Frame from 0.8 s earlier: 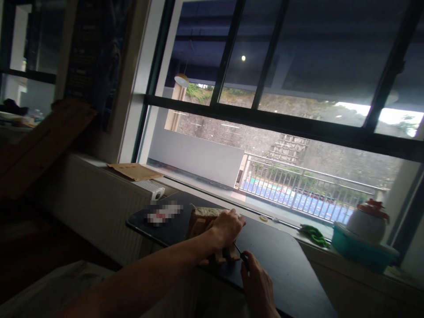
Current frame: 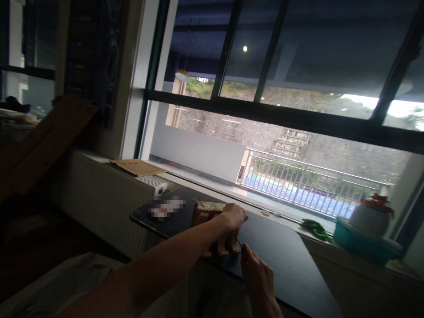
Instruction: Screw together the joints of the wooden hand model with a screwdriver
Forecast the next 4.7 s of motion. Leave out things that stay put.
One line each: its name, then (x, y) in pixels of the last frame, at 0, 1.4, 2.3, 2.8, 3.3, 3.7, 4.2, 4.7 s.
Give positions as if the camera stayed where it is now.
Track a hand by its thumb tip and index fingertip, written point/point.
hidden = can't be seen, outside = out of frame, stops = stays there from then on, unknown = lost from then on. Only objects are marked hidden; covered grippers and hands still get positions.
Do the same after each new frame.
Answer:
black-handled screwdriver: (242, 247) (240, 246) (238, 243) (242, 241) (240, 234) stops
right hand: (246, 255)/(241, 246) (243, 248)/(239, 246) (241, 247)/(236, 242) (243, 241)/(238, 236) (242, 239)/(237, 231) (241, 242)/(236, 231) (241, 241)/(236, 234) (235, 235)/(237, 232)

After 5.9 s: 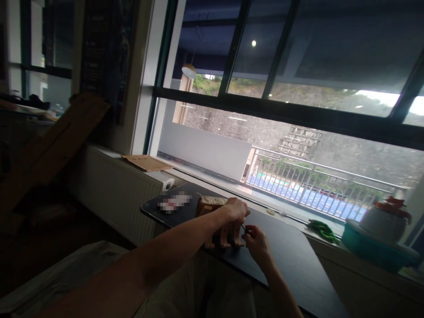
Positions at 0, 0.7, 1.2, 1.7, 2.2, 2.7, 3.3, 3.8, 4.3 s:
right hand: (243, 230)/(244, 228) (241, 230)/(243, 227) (239, 232)/(241, 228) (243, 231)/(245, 228) (248, 238)/(240, 230) (245, 230)/(241, 226) (240, 230)/(242, 227) (240, 232)/(241, 226) (244, 228)/(245, 227)

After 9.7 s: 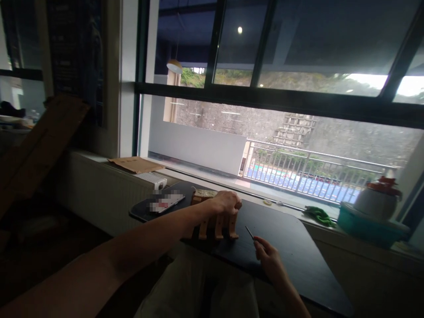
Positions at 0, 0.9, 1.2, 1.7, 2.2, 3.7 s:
black-handled screwdriver: (253, 238) (252, 207) (251, 200) (245, 212) (245, 209) (244, 205)
left hand: (237, 213)/(235, 212) (215, 195)/(214, 192) (209, 198)/(209, 197) (223, 205)/(228, 180) (224, 204)/(228, 182) (228, 202)/(226, 186)
right hand: (256, 243)/(252, 239) (251, 210)/(249, 206) (250, 208)/(249, 201) (244, 214)/(242, 204) (244, 211)/(240, 202) (241, 206)/(244, 210)

